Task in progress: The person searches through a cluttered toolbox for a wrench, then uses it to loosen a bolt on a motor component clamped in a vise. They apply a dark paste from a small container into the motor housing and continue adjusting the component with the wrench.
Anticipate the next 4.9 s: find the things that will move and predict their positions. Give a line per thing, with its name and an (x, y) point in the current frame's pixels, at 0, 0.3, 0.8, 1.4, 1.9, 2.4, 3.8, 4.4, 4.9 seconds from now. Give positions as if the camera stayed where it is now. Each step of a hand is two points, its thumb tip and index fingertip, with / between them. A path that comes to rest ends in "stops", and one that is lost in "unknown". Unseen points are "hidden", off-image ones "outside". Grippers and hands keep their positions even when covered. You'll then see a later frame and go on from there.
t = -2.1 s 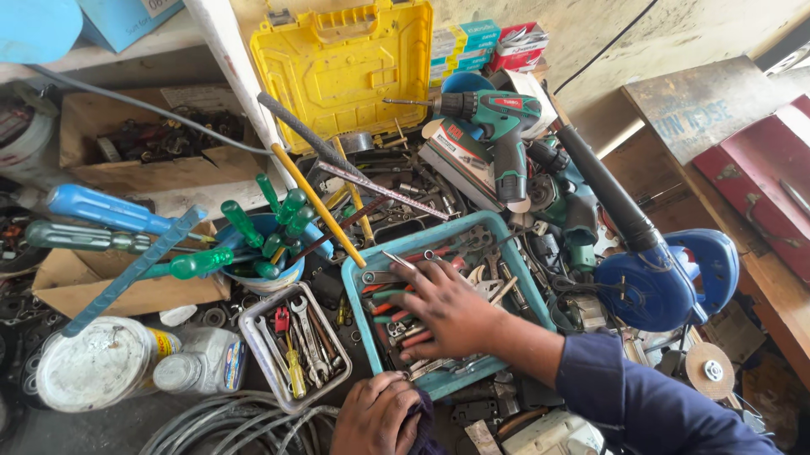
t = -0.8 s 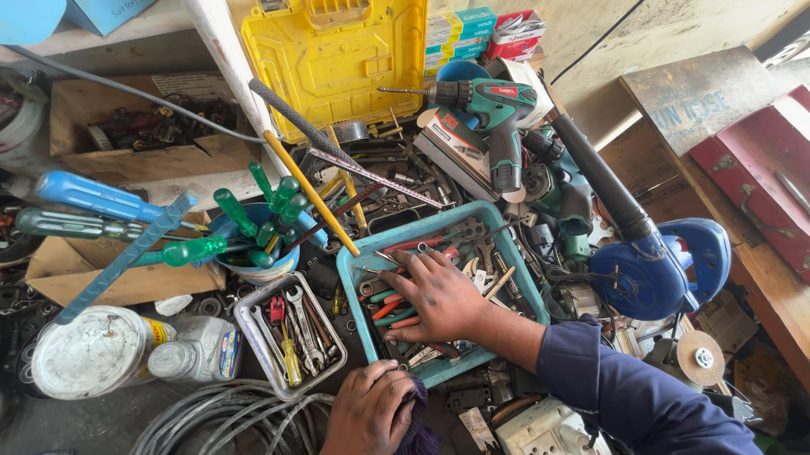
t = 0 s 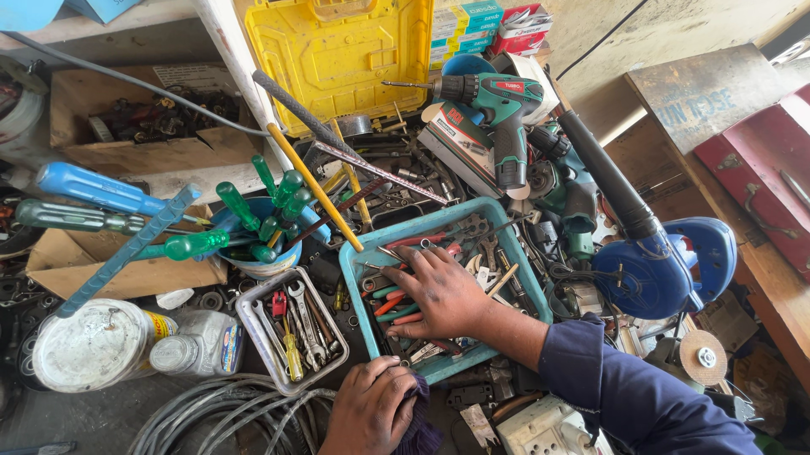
purple cloth rag: (418, 421) (418, 422) (416, 423) (418, 425) (408, 445) outside outside outside hidden
left hand: (412, 400)/(410, 378) (412, 400)/(410, 378) (412, 400)/(409, 380) (414, 397)/(420, 363) (420, 409)/(415, 360) (410, 410)/(411, 390) outside outside unknown
right hand: (393, 338)/(388, 266) (392, 338)/(388, 267) (392, 338)/(388, 268) (392, 342)/(374, 266) (389, 339)/(380, 269) (387, 334)/(383, 273) outside outside outside

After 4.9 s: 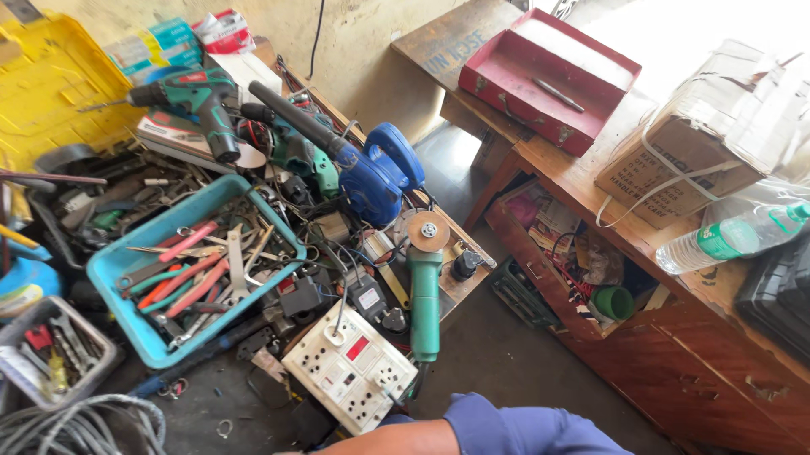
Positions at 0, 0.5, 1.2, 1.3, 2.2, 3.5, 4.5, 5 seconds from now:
right hand: outside/(264, 403) (277, 431)/outside (301, 368)/(212, 392) (301, 368)/(209, 391) (287, 194)/(286, 199) (290, 204)/(287, 199) (130, 284)/(125, 269) (22, 350)/(33, 327)

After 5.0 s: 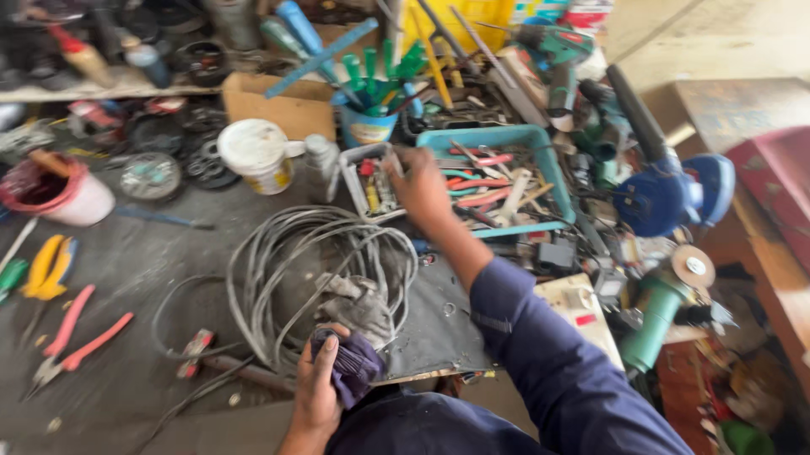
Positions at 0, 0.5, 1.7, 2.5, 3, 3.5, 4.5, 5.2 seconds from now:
purple cloth rag: (352, 364) (416, 305) (452, 298) (452, 298) (452, 298) (452, 298) (452, 298) hidden
flat silver pin spanner wrench: hidden hidden hidden (637, 205) (688, 242) (564, 295) outside outside
left hand: (328, 342)/(340, 335) (380, 317)/(418, 285) (494, 324)/(489, 300) (563, 319)/(565, 305) (565, 317)/(566, 305) (532, 317)/(528, 298) outside/(256, 440) outside
right hand: (385, 170)/(394, 159) (431, 316)/(439, 262) (583, 232)/(597, 240) (657, 220)/(653, 212) (703, 232)/(706, 219) (618, 281)/(611, 269) (315, 449)/outside outside

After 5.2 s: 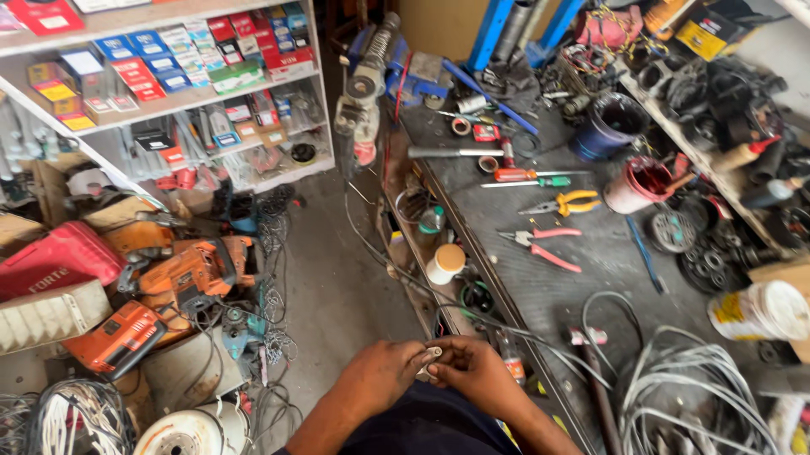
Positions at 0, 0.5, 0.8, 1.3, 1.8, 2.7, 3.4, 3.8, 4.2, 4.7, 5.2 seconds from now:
flat silver pin spanner wrench: (430, 354) (352, 220) (328, 113) (337, 103) (314, 131) (326, 133) (335, 155) (338, 158) (346, 158) (344, 138) (348, 142)
left hand: (430, 359)/(419, 361) (342, 231)/(350, 202) (316, 135)/(320, 105) (325, 113)/(339, 96) (329, 120)/(327, 141) (339, 122)/(335, 142) (339, 152)/(349, 169) (333, 144)/(350, 160) (332, 149)/(349, 168) (334, 128)/(349, 140) (341, 128)/(349, 140)
right hand: (432, 368)/(425, 346) (381, 211)/(381, 208) (376, 155)/(378, 150) (370, 122)/(381, 115) (334, 60)/(369, 37) (349, 76)/(367, 39) (351, 77)/(369, 45) (349, 68)/(377, 43) (326, 159)/(332, 166) (324, 166)/(331, 178) (331, 168)/(333, 180)

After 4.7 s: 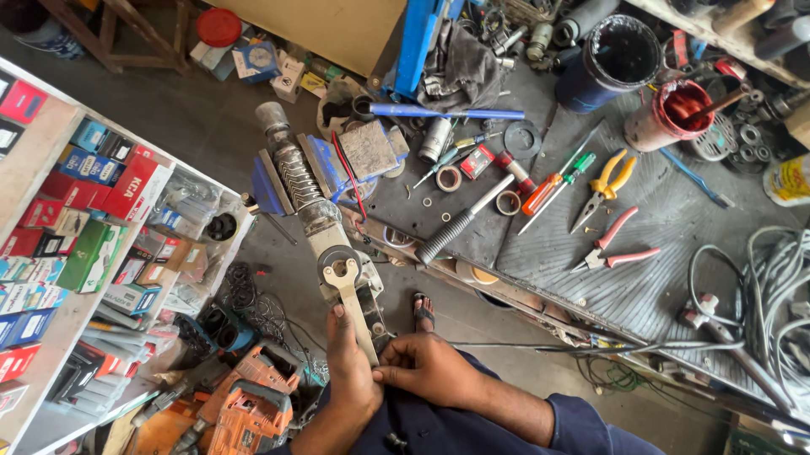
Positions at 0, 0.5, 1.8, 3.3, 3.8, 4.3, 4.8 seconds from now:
flat silver pin spanner wrench: (353, 311) (358, 308) hidden (397, 275) (482, 261) (523, 241) (628, 264)
left hand: (335, 313)/(355, 300) (341, 304)/(354, 301) (224, 343)/(234, 338) (337, 309)/(369, 259) (349, 303)/(382, 260) (376, 256)/(382, 229) (374, 282)/(387, 230)
right hand: (377, 377)/(388, 374) (379, 362)/(386, 366) (269, 257)/(269, 244) (432, 262)/(428, 285) (517, 271)/(503, 287) (525, 274)/(517, 271) (607, 276)/(608, 268)

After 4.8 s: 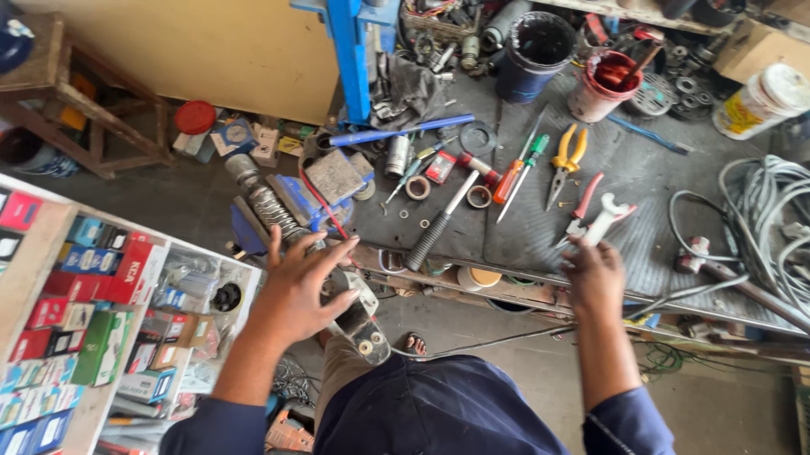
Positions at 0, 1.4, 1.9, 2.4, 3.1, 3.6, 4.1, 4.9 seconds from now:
flat silver pin spanner wrench: (600, 225) (626, 220) stops
left hand: (354, 291)/(353, 238) (352, 279)/(349, 234) (352, 294)/(349, 235) (352, 296)/(348, 234) (317, 316)/(341, 274) (354, 287)/(321, 280) (337, 298)/(307, 280) (326, 296)/(338, 278)
right hand: (586, 242)/(586, 235) (470, 255)/(474, 240) (432, 242)/(437, 222) (433, 241)/(437, 222) (433, 241)/(439, 223) stops

